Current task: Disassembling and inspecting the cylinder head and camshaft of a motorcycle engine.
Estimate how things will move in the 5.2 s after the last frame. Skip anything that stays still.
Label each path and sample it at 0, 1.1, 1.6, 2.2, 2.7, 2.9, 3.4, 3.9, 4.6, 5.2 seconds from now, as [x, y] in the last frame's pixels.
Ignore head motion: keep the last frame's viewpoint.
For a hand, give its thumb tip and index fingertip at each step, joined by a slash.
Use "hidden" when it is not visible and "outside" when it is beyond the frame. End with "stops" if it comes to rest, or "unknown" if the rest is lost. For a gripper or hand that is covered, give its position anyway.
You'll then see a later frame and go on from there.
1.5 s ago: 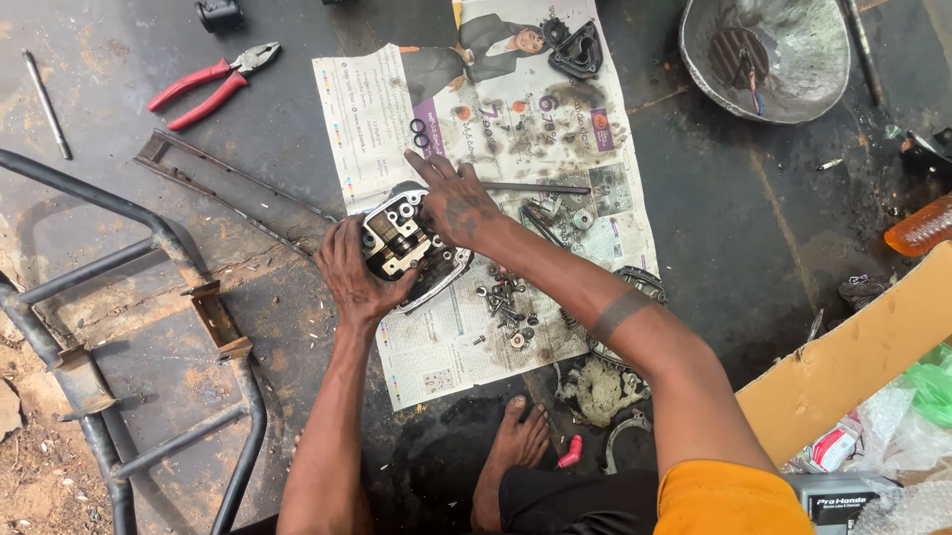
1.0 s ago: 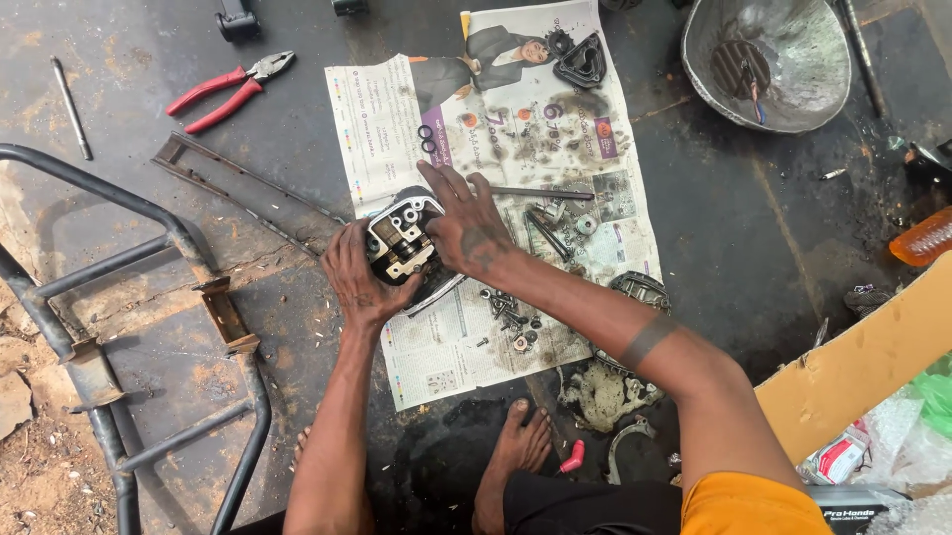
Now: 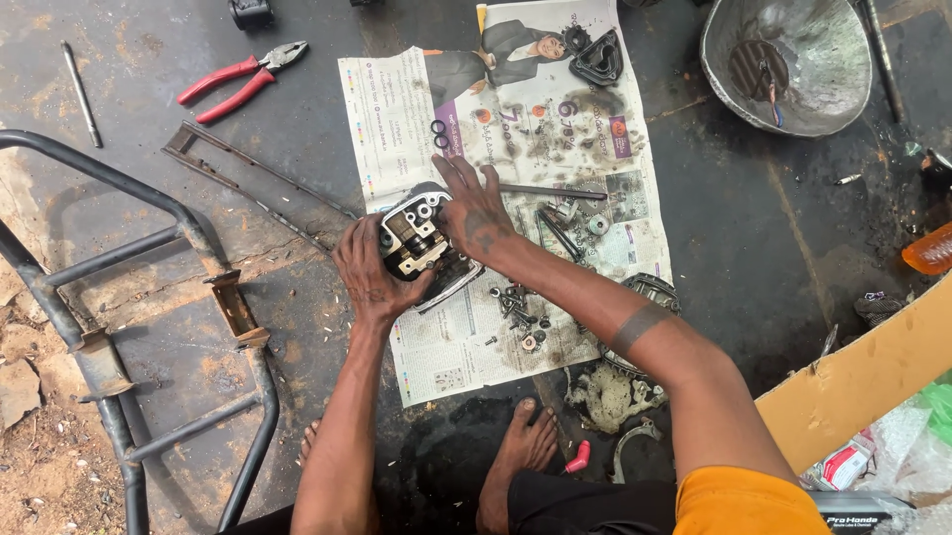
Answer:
left hand: [436, 269]/[379, 218] [437, 268]/[382, 219] [438, 264]/[383, 213] [495, 295]/[490, 279] [511, 336]/[515, 318] [513, 314]/[515, 302] [418, 252]/[423, 254] [350, 260]/[348, 251] [357, 261]/[358, 248] [367, 262]/[359, 248]
right hand: [454, 231]/[458, 233] [451, 215]/[452, 222] [472, 224]/[473, 218] [542, 338]/[532, 337] [526, 337]/[515, 332] [521, 307]/[512, 297] [431, 266]/[415, 243] [379, 266]/[378, 261] [386, 266]/[388, 260] [389, 268]/[393, 260]

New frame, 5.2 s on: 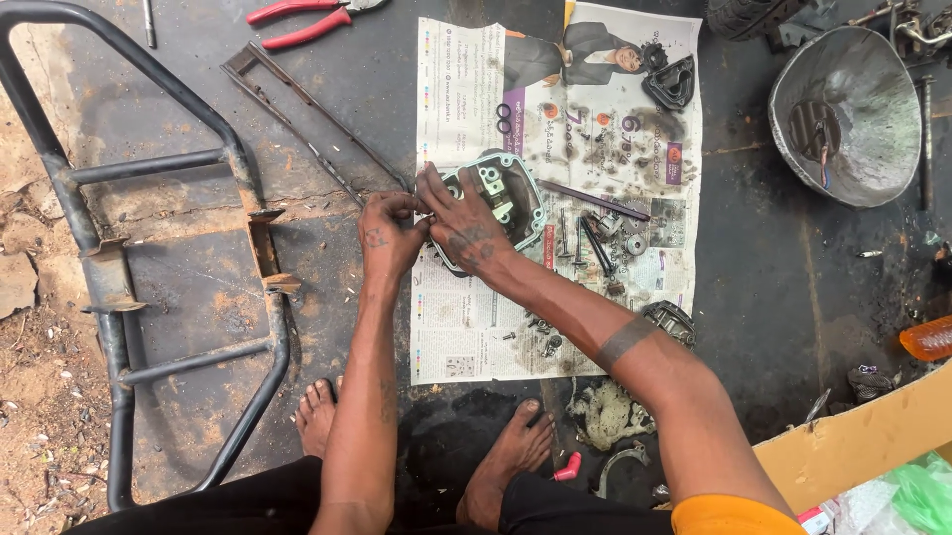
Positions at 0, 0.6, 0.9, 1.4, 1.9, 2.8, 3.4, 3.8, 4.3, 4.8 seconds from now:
motorcycle cylinder head: [495, 205] [494, 205] [476, 219] [475, 218] [474, 225] [495, 208] stops
red and white plastic parts packet: hidden hidden hidden hidden hidden hidden [841, 466] [841, 466] [841, 466] [883, 439]
clear pink packet with barcode label: [853, 512] [853, 512] [853, 512] [853, 512] [853, 512] [853, 512] [853, 512] [853, 515] [797, 512] [795, 522]
left hand: [431, 224]/[426, 208] [429, 227]/[434, 216] [433, 226]/[430, 234] [440, 221]/[439, 239] [441, 235]/[445, 242] [673, 328]/[681, 318] [763, 527]/[759, 504] [766, 516]/[760, 502] [767, 507]/[761, 494] [853, 482]/[848, 457]
right hand: [449, 234]/[453, 227] [453, 233]/[452, 224] [505, 212]/[509, 200] [509, 204]/[513, 199] [551, 221]/[554, 214] [757, 439]/[760, 427] outside [797, 490]/[861, 522] [777, 497]/[795, 482] [917, 456]/[914, 448]

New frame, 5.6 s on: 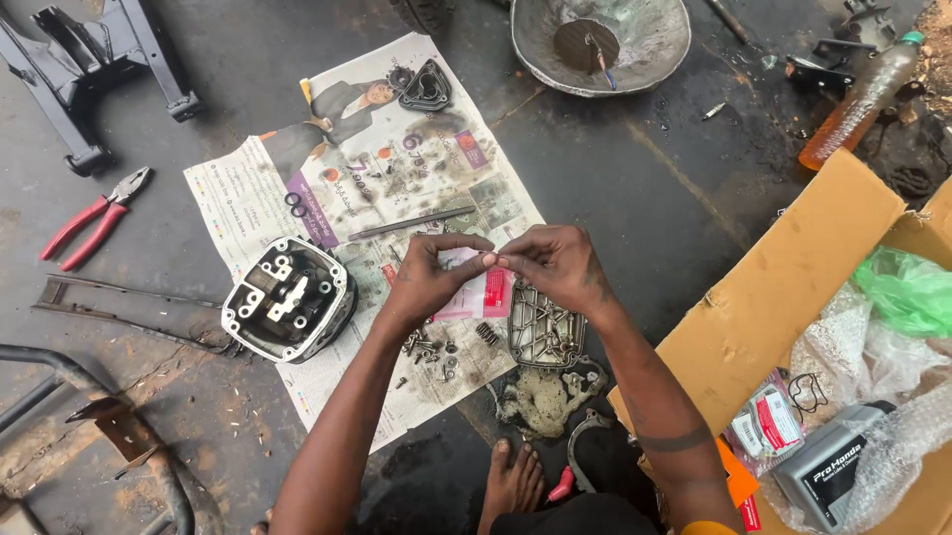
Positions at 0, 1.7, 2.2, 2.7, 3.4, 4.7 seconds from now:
red and white plastic parts packet: [473, 290] hidden hidden [551, 358] [434, 227] [460, 240]
left hand: [492, 257]/[489, 252] outside unknown

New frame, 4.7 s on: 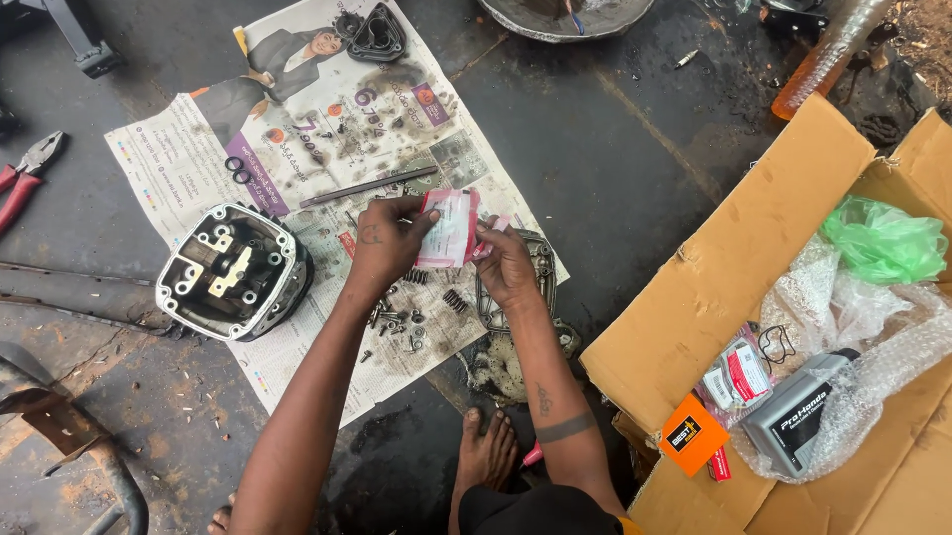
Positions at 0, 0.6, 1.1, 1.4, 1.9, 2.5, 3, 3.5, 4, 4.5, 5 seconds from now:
motorcycle cylinder head: [232, 272] [232, 272] [232, 272] [232, 272] [232, 272] [232, 272] [232, 272] [211, 291] [218, 279] [224, 278] [235, 279]
red and white plastic parts packet: [449, 227] [441, 233] [450, 236] [453, 237] [456, 227] [434, 198] [557, 220] stops
left hand: [436, 215]/[425, 203] [415, 207]/[409, 200] [420, 214]/[415, 204] [420, 217]/[416, 206] [418, 223]/[422, 210] [410, 191]/[414, 188] [388, 225]/[416, 228] [203, 277]/[178, 291] [181, 272]/[163, 279] stops
right hand: [483, 230]/[483, 218] [474, 242]/[463, 235] [462, 253]/[475, 245] [453, 251]/[452, 235] [450, 246]/[447, 227] [474, 236]/[477, 220] [414, 267]/[404, 243] [290, 234]/[286, 229] [259, 242]/[248, 244] [252, 256]/[244, 249] [257, 252]/[252, 249]

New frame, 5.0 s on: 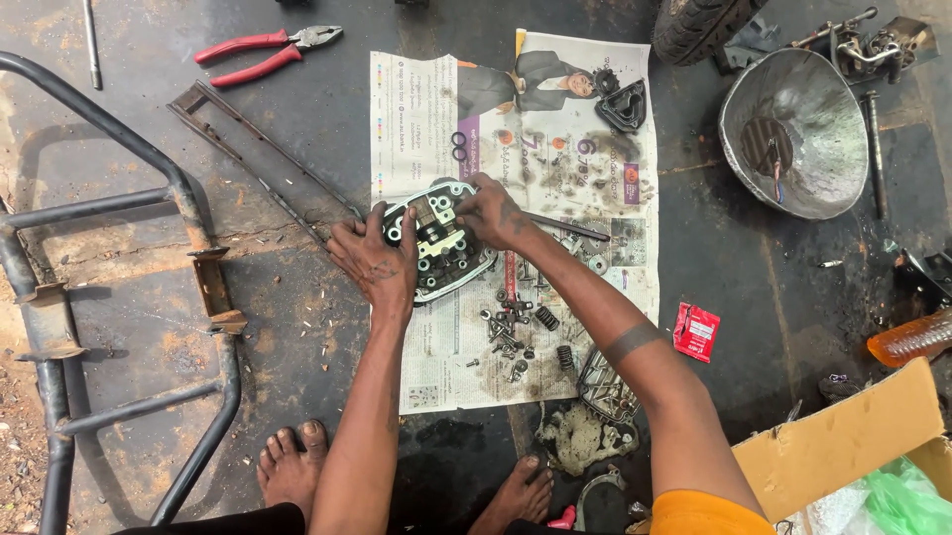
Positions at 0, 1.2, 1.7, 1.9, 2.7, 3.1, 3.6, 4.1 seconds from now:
left hand: [414, 218]/[385, 211] [411, 215]/[385, 210] [409, 217]/[384, 213] [359, 227]/[358, 217] [415, 244]/[419, 222] [401, 239]/[405, 231] stops
right hand: [459, 222]/[453, 216] [459, 219]/[451, 214] [457, 223]/[453, 216] [455, 214]/[450, 206] [438, 240]/[428, 224] [419, 248]/[407, 232] stops

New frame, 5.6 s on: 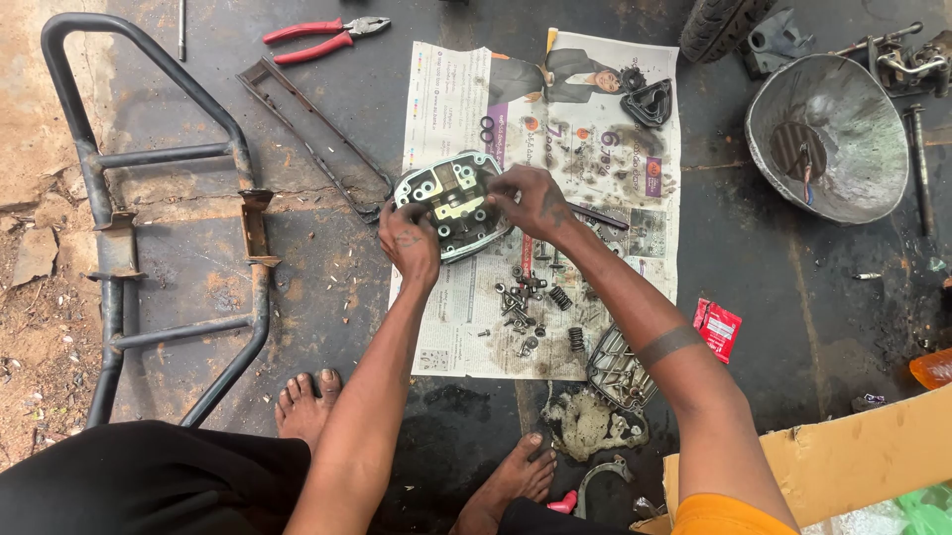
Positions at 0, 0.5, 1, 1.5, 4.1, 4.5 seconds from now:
left hand: [423, 217]/[424, 211] [425, 213]/[398, 211] [425, 218]/[398, 220] [427, 217]/[400, 220] unknown
right hand: [489, 201]/[490, 192] [494, 197]/[505, 169] [490, 202]/[498, 179] [491, 204]/[497, 187] unknown

